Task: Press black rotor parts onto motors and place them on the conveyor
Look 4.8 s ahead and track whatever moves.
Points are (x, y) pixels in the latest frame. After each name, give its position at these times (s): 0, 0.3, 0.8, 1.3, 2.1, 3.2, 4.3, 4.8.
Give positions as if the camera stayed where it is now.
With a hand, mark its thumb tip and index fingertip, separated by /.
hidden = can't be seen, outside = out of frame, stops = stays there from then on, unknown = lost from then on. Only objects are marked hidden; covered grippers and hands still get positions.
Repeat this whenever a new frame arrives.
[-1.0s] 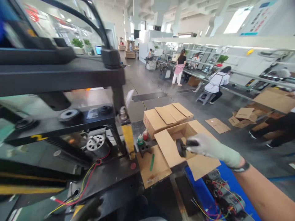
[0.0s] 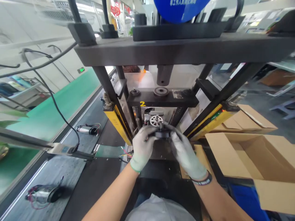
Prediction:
black disc-shaped rotor part: (161, 133) (160, 114) (159, 117) (160, 118) (159, 117) hidden hidden hidden
left hand: (153, 135)/(156, 129) (156, 118)/(156, 111) (158, 119)/(155, 113) (157, 116)/(157, 112) (158, 117)/(157, 114) outside outside outside

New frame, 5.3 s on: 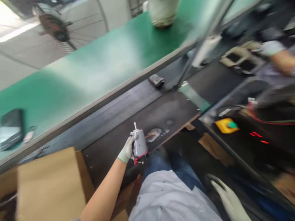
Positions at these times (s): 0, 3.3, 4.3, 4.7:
gray cylindrical motor with wires: (140, 145) hidden (170, 111) (170, 111)
left hand: (138, 134)/(141, 134) outside outside outside

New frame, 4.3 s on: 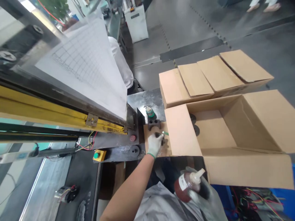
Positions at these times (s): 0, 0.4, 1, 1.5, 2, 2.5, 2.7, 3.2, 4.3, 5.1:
red glue bottle: (187, 185) (183, 181) (176, 173) (147, 175) (142, 160) (172, 160) (188, 162) (172, 169) (160, 147) (159, 148)
green glue bottle: (151, 114) (149, 112) (154, 169) (145, 176) (156, 168) (157, 167) (161, 164) (165, 161) stops
left hand: (163, 132)/(162, 133) (154, 111)/(150, 108) (144, 170)/(149, 166) (133, 179)/(137, 167) (144, 171)/(146, 163) (147, 168)/(148, 160) (154, 164)/(153, 157) (156, 161)/(157, 156) (151, 157)/(155, 154) (152, 158)/(155, 156)

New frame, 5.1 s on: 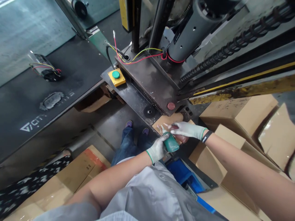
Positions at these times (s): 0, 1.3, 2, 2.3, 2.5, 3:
red glue bottle: (179, 133) (181, 133) (182, 135) (183, 136) (183, 136) (185, 138)
green glue bottle: (170, 142) (172, 142) (174, 145) (175, 146) stops
left hand: (170, 134)/(171, 135) (172, 136)/(170, 136) (175, 139)/(174, 139) (175, 139)/(174, 139) (176, 140)/(175, 140) (177, 141)/(176, 140)
right hand: (171, 132)/(172, 131) (174, 133)/(174, 131) (176, 134)/(177, 134) (177, 135)/(178, 134) (177, 136)/(177, 135) (179, 137)/(179, 135)

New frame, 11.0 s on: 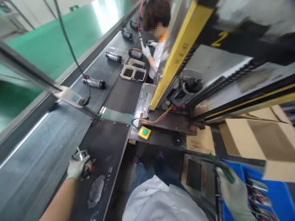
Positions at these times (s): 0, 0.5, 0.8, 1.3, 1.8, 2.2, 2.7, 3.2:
gray cylindrical motor with wires: hidden (91, 157) (96, 167) (147, 178) (158, 175) (174, 177) (180, 180) (167, 188)
flat green applicator stick: (222, 168) (199, 164) (185, 161) (160, 156) (220, 156) (213, 137) (214, 142) (214, 142)

